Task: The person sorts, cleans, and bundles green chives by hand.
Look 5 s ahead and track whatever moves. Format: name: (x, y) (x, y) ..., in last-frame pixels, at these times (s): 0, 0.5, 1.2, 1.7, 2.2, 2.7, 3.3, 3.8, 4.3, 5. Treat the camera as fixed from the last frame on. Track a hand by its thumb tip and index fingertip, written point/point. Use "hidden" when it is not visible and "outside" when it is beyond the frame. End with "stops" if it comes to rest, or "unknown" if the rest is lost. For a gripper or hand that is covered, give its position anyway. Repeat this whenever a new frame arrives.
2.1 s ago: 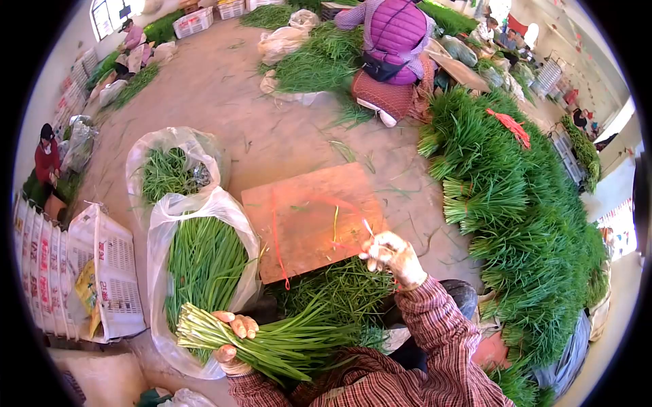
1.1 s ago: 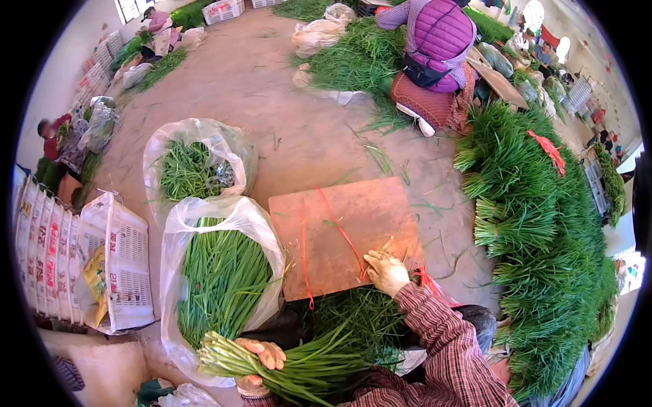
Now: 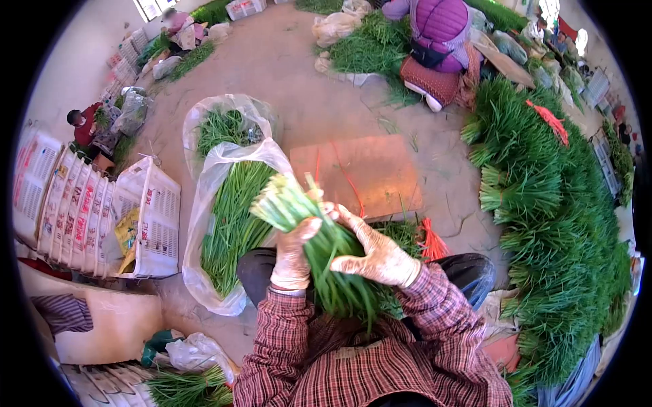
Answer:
bunch of green chives: (324, 244) (392, 235) (396, 241) (446, 208) (377, 175) (349, 182) (332, 185) stops
bunch of green chives: hidden hidden hidden hidden hidden hidden hidden (246, 264) (226, 238) (209, 248)
left hand: (320, 221)/(317, 195) (452, 233)/(458, 200) (467, 244)/(479, 210) (463, 228)/(434, 187) (384, 212)/(369, 194) (237, 267)/(213, 259) (255, 296)/(232, 290) (233, 304)/(219, 307) (207, 299)/(199, 299) (190, 265)/(193, 252)
right hand: (333, 268)/(343, 206) (396, 273)/(397, 236) (402, 278)/(402, 245) (410, 241)/(413, 212) (384, 184)/(376, 161) (351, 192)/(345, 159) (256, 254)/(233, 241) (254, 252)/(250, 250) (247, 239)/(242, 223) (233, 241)/(217, 216)

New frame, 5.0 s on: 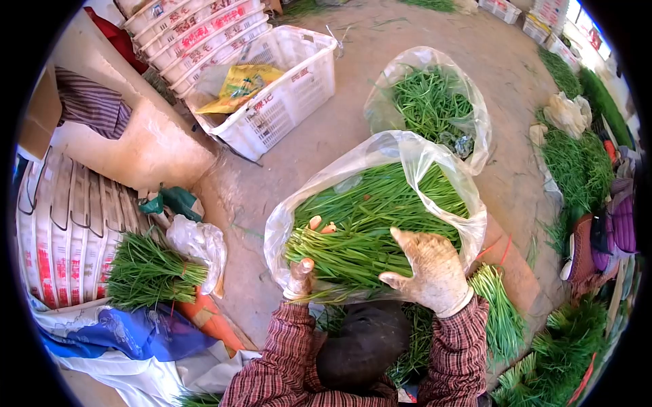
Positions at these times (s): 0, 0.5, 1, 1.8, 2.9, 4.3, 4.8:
bunch of green chives: (346, 254) (343, 258) (417, 240) (447, 269) (427, 283) (428, 358) (415, 336)
left hand: (306, 262)/(314, 219) (340, 295)/(329, 218) (351, 302)/(337, 244) (379, 278)/(370, 230) (337, 228)/(339, 217) (434, 370)/(429, 345) (426, 350)/(414, 340)
right hand: (384, 281)/(395, 233) (335, 287)/(353, 217) (393, 249)/(415, 205) (418, 280)/(436, 239) (408, 299)/(422, 257) (436, 340)/(449, 327) (418, 328)/(423, 316)

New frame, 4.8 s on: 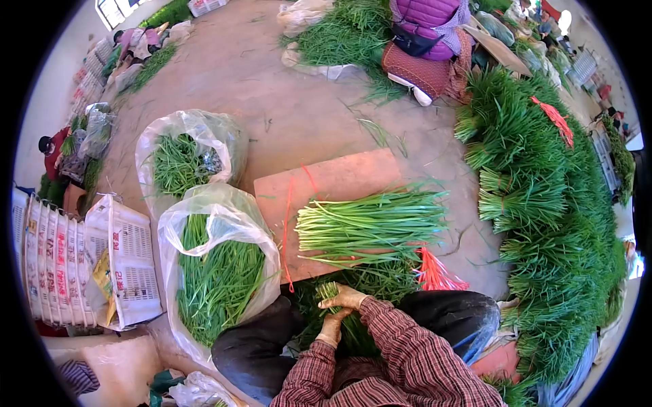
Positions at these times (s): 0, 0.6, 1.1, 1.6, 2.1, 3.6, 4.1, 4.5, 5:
bunch of green chives: (334, 305) (352, 378) (362, 385) (321, 353) (330, 366) (327, 392) (327, 393) (324, 404) (334, 388)
left hand: (350, 306)/(344, 305) (326, 388)/(344, 328) outside/(380, 391) (298, 403)/(284, 381) outside/(312, 393) outside/(317, 405) outside outside outside
right hand: (320, 302)/(326, 285) (362, 354)/(332, 300) (373, 349)/(360, 295) (371, 340)/(337, 326) (394, 342)/(361, 323) (370, 388)/(364, 384) (358, 393)/(320, 388) (354, 383)/(344, 383) (377, 308)/(367, 303)

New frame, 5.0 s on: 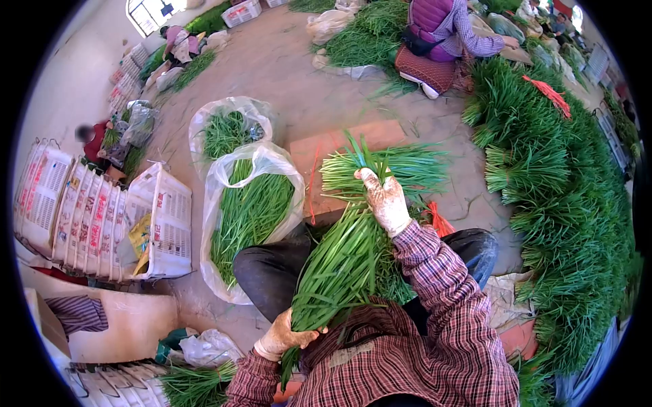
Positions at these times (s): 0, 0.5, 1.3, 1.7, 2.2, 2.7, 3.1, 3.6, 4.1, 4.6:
bunch of green chives: (334, 270) (325, 276) (328, 265) (325, 261) (324, 270) (304, 269) (314, 263) (314, 255) (316, 247) (322, 256)
left hand: (320, 335)/(319, 311) (313, 337)/(312, 316) (314, 330)/(312, 312) (315, 325)/(309, 303) (317, 320)/(309, 299) (298, 319)/(292, 302) (313, 314)/(306, 294) (316, 304)/(308, 284) (318, 298)/(309, 277) (314, 293)/(307, 271)
right hand: (365, 171)/(360, 173) (399, 188)/(406, 173) (377, 260)/(363, 236) (357, 266)/(351, 242) (364, 248)/(363, 233) (404, 233)/(403, 217) (327, 283)/(333, 260) (313, 298)/(312, 267) (317, 287)/(317, 267) (395, 225)/(391, 203)

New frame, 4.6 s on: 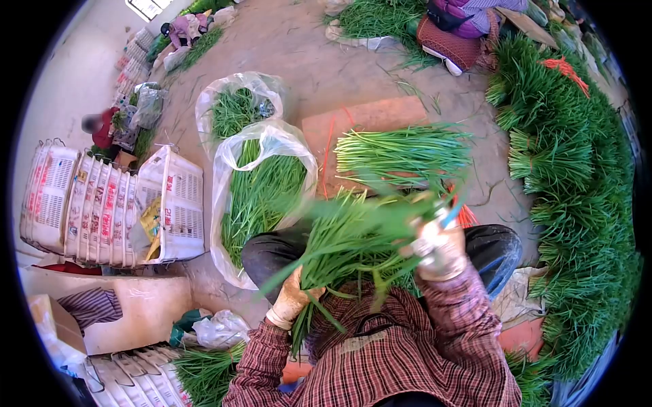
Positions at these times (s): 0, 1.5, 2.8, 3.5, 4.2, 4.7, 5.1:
bunch of green chives: (334, 249) (333, 232) (338, 236) (332, 264) (337, 266) (339, 275) (340, 279)
left hand: (324, 289)/(318, 264) (328, 291)/(319, 261) (316, 292)/(304, 254) (314, 311)/(306, 267) (306, 317)/(300, 277) (311, 323)/(309, 280) (308, 327)/(308, 283)
right hand: (416, 234)/(413, 206) (323, 262)/(325, 264) (394, 244)/(402, 207) (357, 235)/(356, 224) (402, 219)/(404, 211) (377, 231)/(377, 228) (419, 213)/(422, 209)

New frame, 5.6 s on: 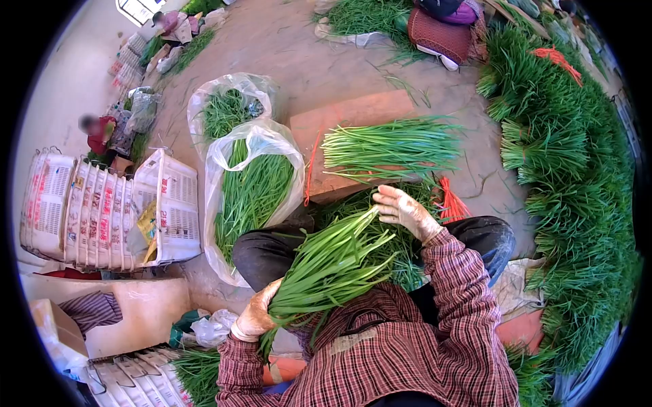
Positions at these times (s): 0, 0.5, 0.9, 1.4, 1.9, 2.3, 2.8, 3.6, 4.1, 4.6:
bunch of green chives: (326, 268) (319, 266) (272, 243) (293, 185) (331, 251) (331, 251) (337, 257) (348, 270) (326, 242) (326, 241)
left hand: (294, 317)/(292, 277) (274, 314)/(277, 279) (231, 271)/(243, 232) (275, 243)/(267, 211) (314, 309)/(313, 283) (317, 314)/(316, 292) (310, 329)/(314, 302) (305, 334)/(322, 321) (281, 297)/(303, 313) (295, 302)/(308, 313)
right hand: (396, 201)/(379, 190) (364, 243)/(347, 227) (396, 230)/(404, 223) (289, 288)/(272, 263) (360, 216)/(340, 211) (365, 216)/(350, 211) (399, 222)/(367, 197) (428, 155)/(427, 152) (427, 212)/(436, 206) (377, 209)/(378, 198)

